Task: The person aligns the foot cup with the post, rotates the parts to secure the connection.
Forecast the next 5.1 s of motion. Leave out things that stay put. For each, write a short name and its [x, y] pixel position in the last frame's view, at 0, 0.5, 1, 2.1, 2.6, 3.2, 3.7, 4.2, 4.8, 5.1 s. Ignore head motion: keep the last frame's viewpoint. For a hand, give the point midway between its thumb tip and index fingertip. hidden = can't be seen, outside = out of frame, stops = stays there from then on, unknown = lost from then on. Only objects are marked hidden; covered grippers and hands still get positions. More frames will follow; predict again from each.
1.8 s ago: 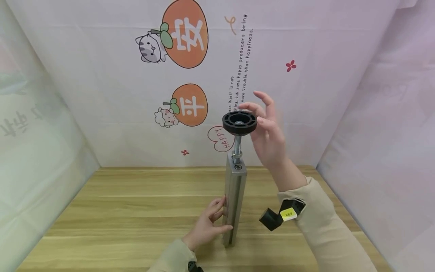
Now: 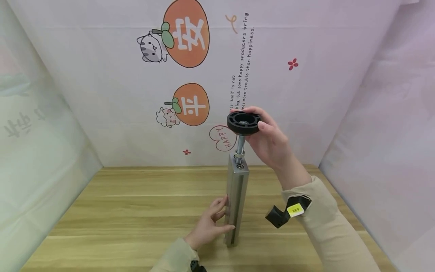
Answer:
right hand: [255, 116] [248, 119] [245, 121] [253, 109] [254, 110] [254, 113] [252, 120] [245, 124] [239, 122] [243, 119]

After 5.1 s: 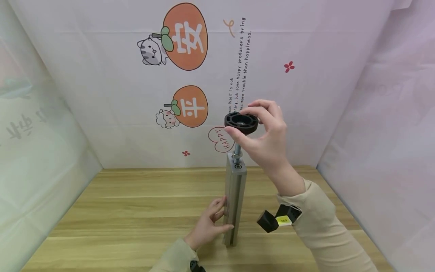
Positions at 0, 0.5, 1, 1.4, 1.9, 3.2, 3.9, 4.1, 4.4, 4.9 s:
right hand: [239, 120] [251, 111] [249, 115] [252, 112] [250, 116] [236, 125] [240, 122] [241, 122] [241, 119] [248, 113]

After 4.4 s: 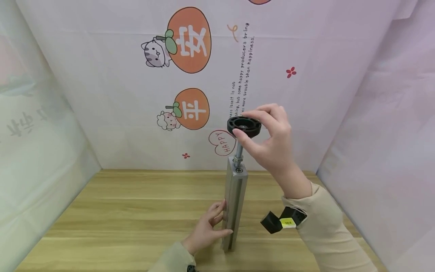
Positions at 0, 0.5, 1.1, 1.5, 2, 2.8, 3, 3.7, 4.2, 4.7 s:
right hand: [244, 122] [251, 116] [249, 119] [246, 127] [243, 129] [237, 130] [236, 130] [250, 113] [248, 118] [239, 128]

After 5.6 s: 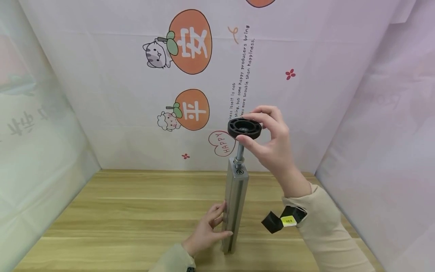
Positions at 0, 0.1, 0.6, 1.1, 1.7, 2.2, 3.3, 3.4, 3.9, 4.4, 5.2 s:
right hand: [246, 125] [252, 121] [253, 116] [254, 119] [250, 122] [243, 132] [238, 132] [238, 132] [255, 122] [256, 117] [255, 123]

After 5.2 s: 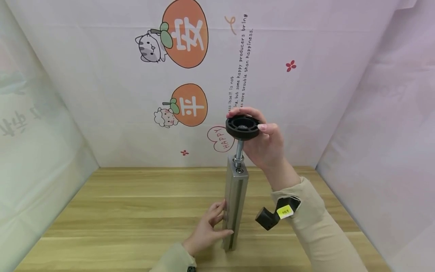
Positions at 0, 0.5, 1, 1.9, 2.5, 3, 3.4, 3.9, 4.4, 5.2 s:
right hand: [253, 120] [249, 121] [245, 125] [234, 126] [235, 122] [253, 111] [248, 115] [248, 118] [251, 117] [247, 121]

